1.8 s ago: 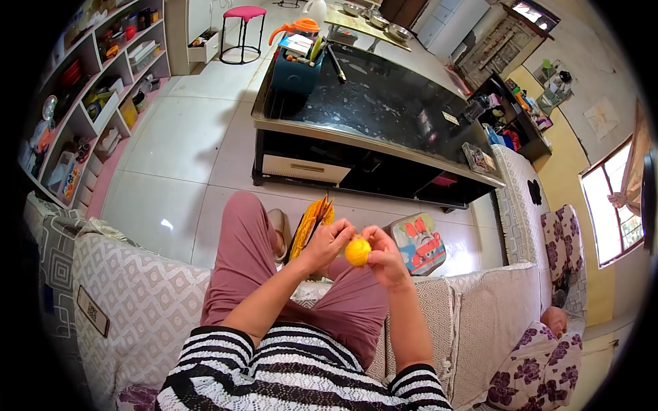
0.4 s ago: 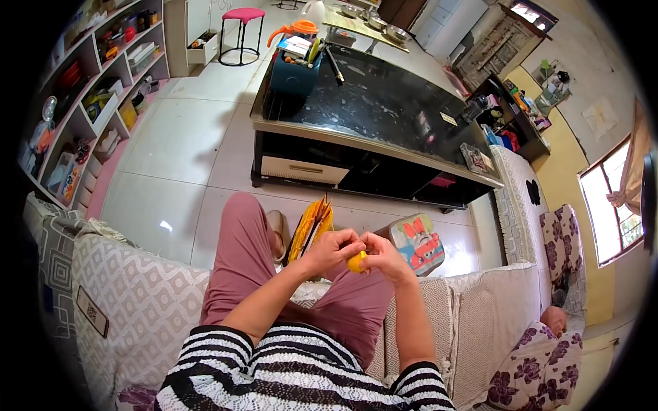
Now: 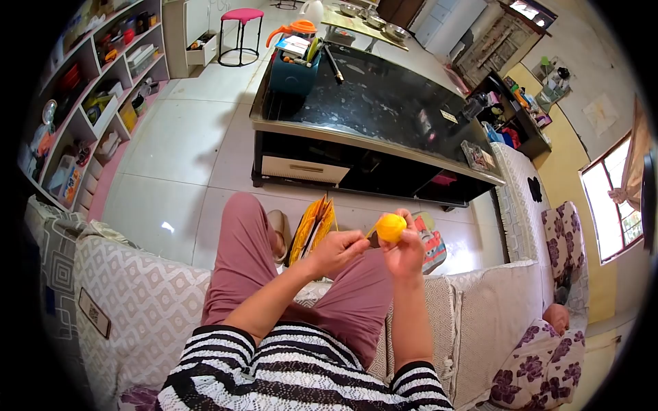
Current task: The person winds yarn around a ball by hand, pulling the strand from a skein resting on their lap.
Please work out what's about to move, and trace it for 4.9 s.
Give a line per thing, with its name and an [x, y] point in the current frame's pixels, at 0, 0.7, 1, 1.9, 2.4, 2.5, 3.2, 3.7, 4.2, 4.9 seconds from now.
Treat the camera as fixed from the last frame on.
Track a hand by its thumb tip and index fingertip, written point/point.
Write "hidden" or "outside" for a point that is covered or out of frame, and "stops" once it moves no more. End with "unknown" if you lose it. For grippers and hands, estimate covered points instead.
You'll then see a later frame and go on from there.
yellow yarn ball: [391, 228] [372, 245] [383, 224] [360, 237] [364, 243] [369, 235] [367, 224] [364, 229] [361, 238] [359, 244]
left hand: [366, 243]/[359, 248] [354, 233]/[352, 237] [358, 241]/[353, 246] [357, 248]/[349, 253] [351, 231]/[351, 238] [354, 235]/[354, 242] [362, 244]/[356, 252] [352, 238]/[346, 234] [348, 233]/[345, 233] [352, 258]/[345, 259]
right hand: [402, 233]/[400, 216] [387, 246]/[374, 229] [395, 230]/[391, 210] [361, 240]/[370, 228] [372, 247]/[369, 228] [380, 241]/[376, 220] [368, 234]/[374, 212] [365, 235]/[369, 218] [369, 241]/[367, 224] [360, 246]/[361, 233]

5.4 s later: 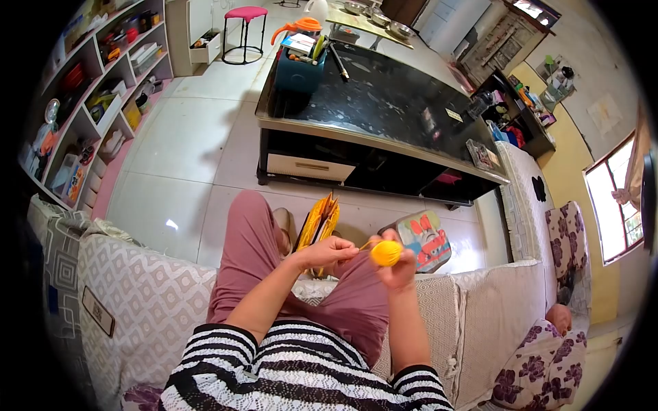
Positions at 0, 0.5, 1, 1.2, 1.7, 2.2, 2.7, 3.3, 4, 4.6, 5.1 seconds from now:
yellow yarn ball: [387, 254] [373, 245] [389, 239] [380, 246] [402, 208] [371, 205] [350, 215] [369, 197] [368, 230] [358, 224] [371, 214]
left hand: [358, 250]/[347, 263] [371, 273]/[359, 276] [373, 255]/[365, 263] [379, 254]/[368, 255] [381, 221]/[371, 231] [351, 194]/[346, 207] [357, 189]/[351, 199] [356, 225]/[352, 234] [357, 214]/[352, 224] [372, 179]/[365, 192] [380, 190]/[370, 203]
right hand: [400, 254]/[389, 239] [377, 245]/[380, 233] [391, 241]/[397, 230] [378, 253]/[378, 241] [409, 211]/[413, 200] [378, 210]/[378, 195] [354, 218]/[357, 206] [373, 198]/[380, 192] [379, 232]/[370, 216] [367, 225]/[367, 208] [375, 212]/[380, 200]

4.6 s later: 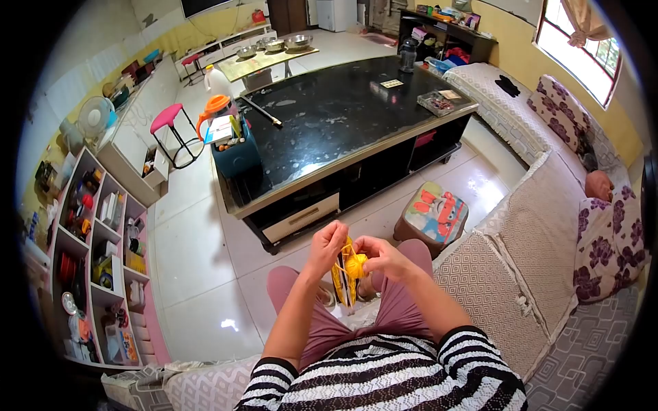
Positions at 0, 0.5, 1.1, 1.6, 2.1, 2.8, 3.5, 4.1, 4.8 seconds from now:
yellow yarn ball: [356, 266] [362, 250] [360, 246] [368, 218] [357, 254] [366, 262] [395, 275] [394, 230] [377, 240]
left hand: [343, 226]/[345, 238] [354, 233]/[353, 247] [354, 235]/[352, 246] [369, 259]/[368, 272] [350, 232]/[350, 243] [361, 260]/[356, 268] [366, 300]/[356, 305] [384, 247]/[385, 224] [376, 208]/[372, 215]
right hand: [363, 263]/[356, 248] [364, 247]/[362, 233] [360, 248]/[359, 236] [366, 221]/[374, 210] [366, 253]/[360, 239] [368, 260]/[364, 251] [410, 270]/[388, 261] [410, 231]/[400, 215] [386, 242]/[384, 228]

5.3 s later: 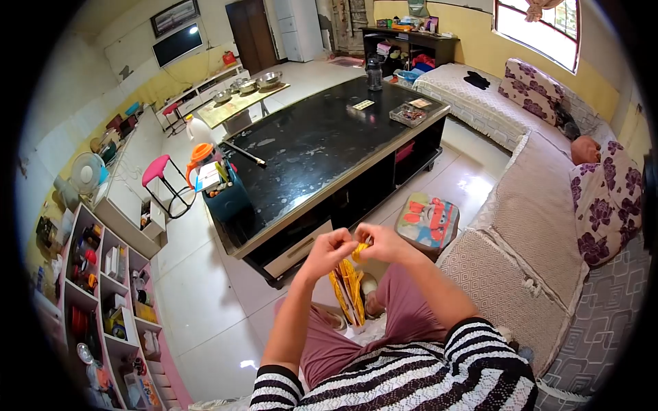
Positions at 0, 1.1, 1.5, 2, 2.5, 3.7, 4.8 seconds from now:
yellow yarn ball: [360, 251] [342, 225] [347, 270] [362, 228] [373, 285] [365, 211] [339, 235]
left hand: [356, 243]/[348, 250] [347, 251]/[348, 265] [337, 246]/[338, 261] [358, 254]/[362, 268] [364, 283]/[362, 286] [362, 236]/[363, 244] [328, 206]/[331, 217]
right hand: [362, 253]/[362, 240] [344, 229]/[352, 216] [354, 269]/[347, 258] [375, 225]/[368, 216] [378, 284]/[373, 275] [377, 209]/[372, 196] [350, 238]/[344, 221]

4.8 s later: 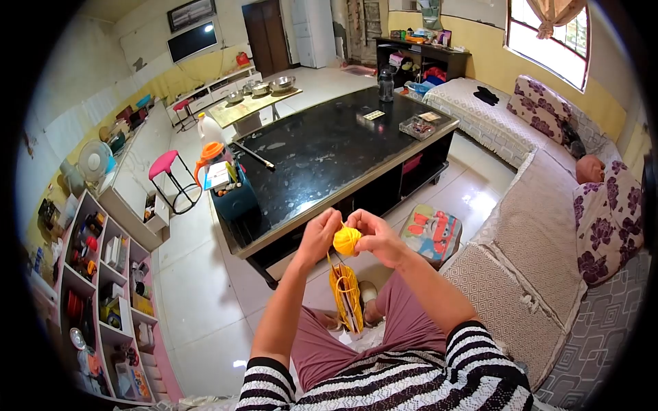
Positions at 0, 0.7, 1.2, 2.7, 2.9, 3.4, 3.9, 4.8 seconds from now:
yellow yarn ball: [347, 241] [348, 254] [364, 234] [409, 255] [418, 266] [386, 262] [374, 229] [340, 252]
left hand: [337, 213]/[339, 224] [335, 227]/[339, 240] [370, 257]/[369, 273] [396, 278]/[393, 298] [420, 286]/[415, 307] [387, 225]/[379, 236] [370, 229]/[365, 240] [317, 219]/[322, 233]
right hand: [357, 245]/[352, 228] [356, 253]/[349, 242] [368, 236]/[373, 222] [428, 248]/[408, 236] [437, 262]/[420, 250] [397, 263]/[384, 246] [370, 238]/[369, 223] [348, 251]/[336, 238]

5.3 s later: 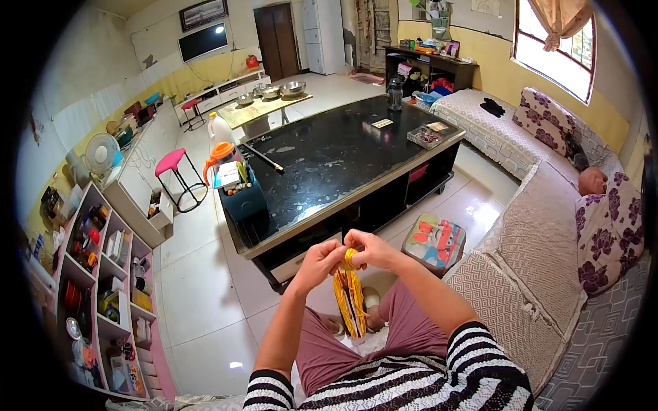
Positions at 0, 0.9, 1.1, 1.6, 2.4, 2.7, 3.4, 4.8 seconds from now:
yellow yarn ball: [350, 259] [370, 269] [383, 291] [432, 274] [388, 258] [365, 285] [354, 266] [364, 272]
left hand: [344, 247]/[339, 262] [363, 272]/[360, 279] [368, 284]/[360, 293] [387, 308]/[386, 323] [382, 273]/[385, 279] [364, 290]/[362, 292] [366, 295]/[365, 300] [353, 256]/[356, 269]
right hand: [351, 260]/[350, 250] [372, 271]/[367, 262] [388, 293]/[375, 285] [451, 266]/[429, 259] [396, 262]/[392, 245] [365, 293]/[361, 278] [357, 268]/[357, 253] [367, 270]/[360, 260]

